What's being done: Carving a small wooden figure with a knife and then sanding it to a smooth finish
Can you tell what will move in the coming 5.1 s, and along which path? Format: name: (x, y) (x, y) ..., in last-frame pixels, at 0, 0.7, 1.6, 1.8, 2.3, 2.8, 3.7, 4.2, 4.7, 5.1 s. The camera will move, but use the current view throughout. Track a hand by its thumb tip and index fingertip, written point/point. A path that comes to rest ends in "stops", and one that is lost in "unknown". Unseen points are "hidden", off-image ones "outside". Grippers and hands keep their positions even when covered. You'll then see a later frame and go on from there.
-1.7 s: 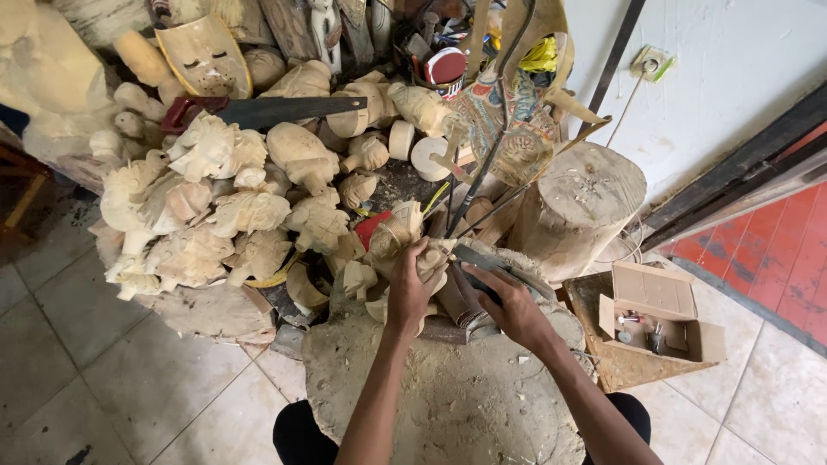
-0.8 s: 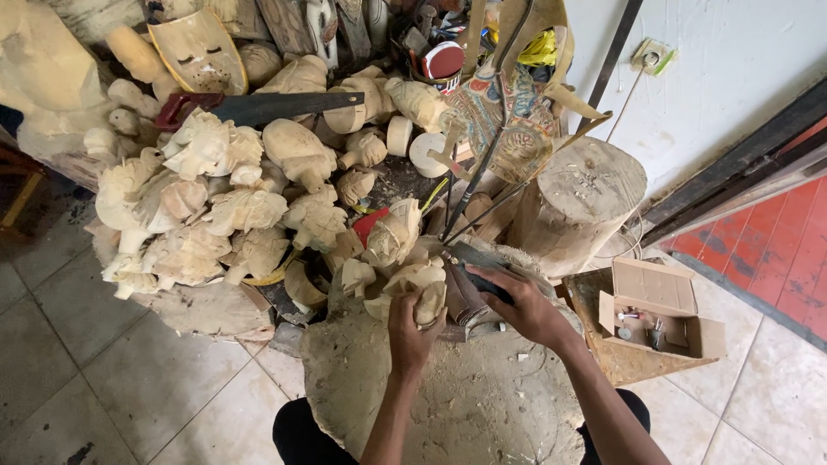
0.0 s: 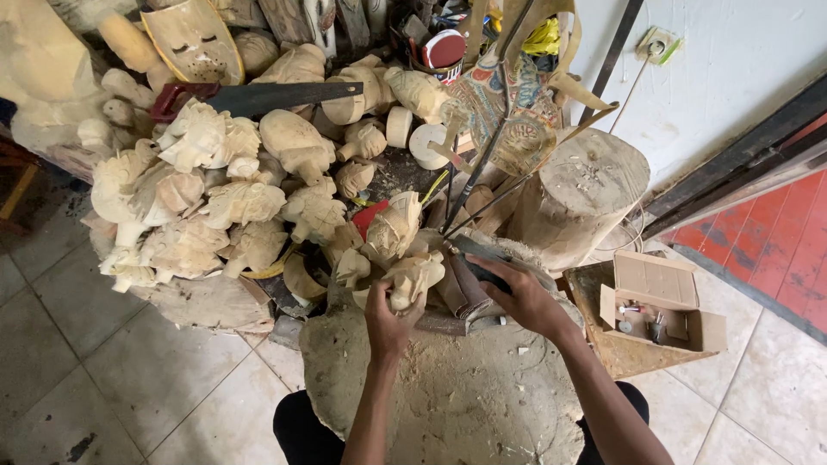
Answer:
small carved wooden figure: (408, 285) (441, 275) (433, 252) (431, 250) (435, 252) (435, 252) (439, 244) (440, 242) (439, 246) (441, 249)
left hand: (424, 297)/(398, 282) (457, 287)/(435, 263) (449, 259)/(421, 237) (449, 260)/(423, 239) (449, 257)/(430, 232) (450, 257)/(429, 234) (452, 251)/(432, 230) (449, 251)/(433, 229) (452, 253)/(434, 234) (455, 258)/(438, 236)
right hand: (485, 289)/(470, 267) (486, 294)/(465, 270) (485, 284)/(467, 259) (488, 290)/(473, 267) (480, 281)/(464, 254) (479, 284)/(461, 256) (485, 283)/(470, 256) (484, 290)/(467, 265) (482, 277)/(468, 249) (479, 278)/(462, 250)

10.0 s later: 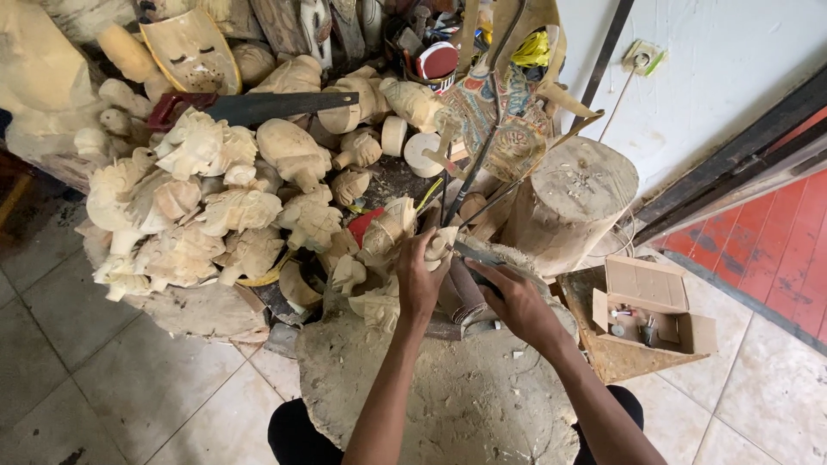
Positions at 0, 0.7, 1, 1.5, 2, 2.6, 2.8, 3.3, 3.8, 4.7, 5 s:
small carved wooden figure: (439, 245) (442, 241) (442, 240) (437, 243) (434, 246) (432, 251) (431, 253) (429, 252) (430, 266) stops
dark-handled carving knife: (478, 276) (481, 276) (479, 274) (477, 266) (472, 266) (471, 265) (471, 264) (471, 261) (474, 268) (459, 287) (463, 285)
left hand: (451, 254)/(435, 229) (448, 253)/(439, 224) (447, 253)/(439, 223) (446, 252)/(431, 225) (445, 253)/(427, 227) (445, 258)/(427, 233) (444, 259)/(426, 234) (443, 259)/(425, 235) (443, 272)/(414, 254) (430, 273)/(401, 252) (433, 273)/(404, 253)
right hand: (483, 289)/(465, 261) (487, 287)/(465, 259) (487, 286)/(464, 260) (486, 288)/(467, 261) (476, 281)/(459, 251) (479, 286)/(463, 261) (472, 276)/(456, 252) (481, 281)/(458, 252) (478, 286)/(467, 256) (459, 296)/(451, 266) (466, 292)/(458, 263)

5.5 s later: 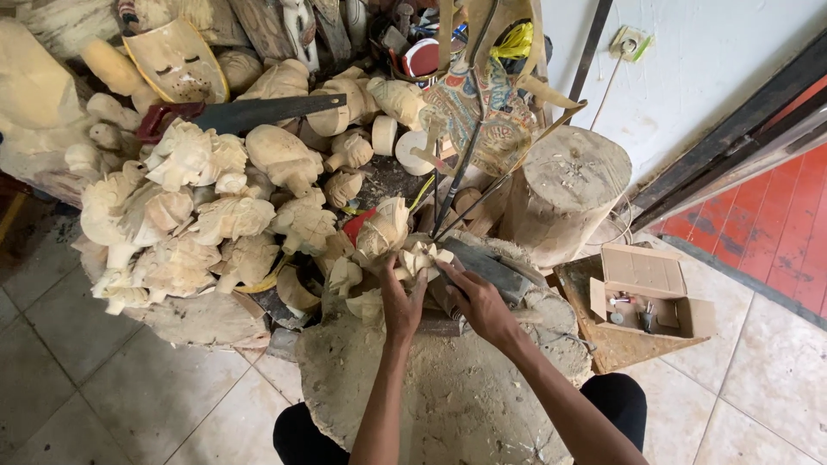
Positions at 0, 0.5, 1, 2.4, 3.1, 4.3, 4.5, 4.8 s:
dark-handled carving knife: (451, 280) (448, 274) (449, 268) (467, 278) (470, 275) (459, 272) stops
left hand: (423, 270)/(395, 251) (429, 273)/(403, 252) (429, 271)/(405, 250) (426, 268)/(400, 248) (431, 270)/(406, 247) (431, 266)/(407, 240) stops
right hand: (449, 292)/(439, 263) (453, 285)/(434, 255) (451, 278)/(429, 256) (467, 286)/(459, 257) (466, 285)/(453, 254) (461, 280)/(445, 259) stops

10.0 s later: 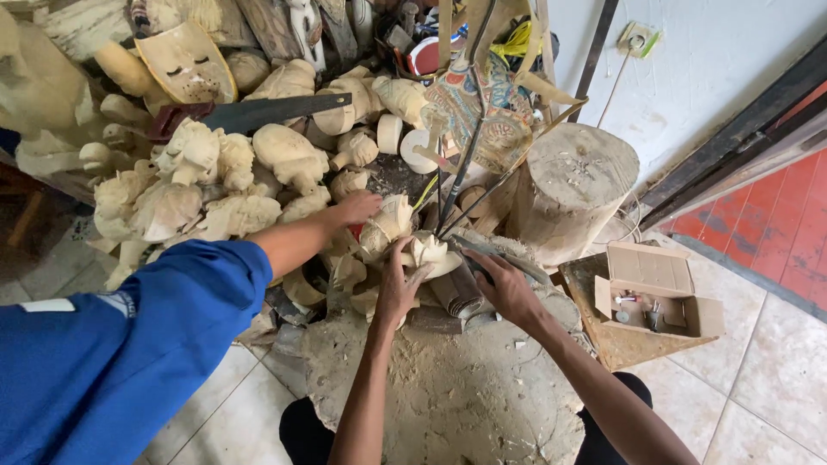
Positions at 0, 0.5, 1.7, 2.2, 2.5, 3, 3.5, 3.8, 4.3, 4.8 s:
dark-handled carving knife: (476, 267) (477, 275) (475, 276) (477, 276) (477, 276) (476, 279) (476, 282) (469, 285) (466, 284) (469, 277)
right hand: (477, 278)/(461, 251) (478, 288)/(458, 261) (477, 291)/(461, 266) (479, 293)/(463, 266) (480, 289)/(463, 263) (480, 288)/(463, 262) (480, 292)/(466, 267) (469, 298)/(456, 272) (467, 289)/(457, 260) (470, 286)/(459, 260)

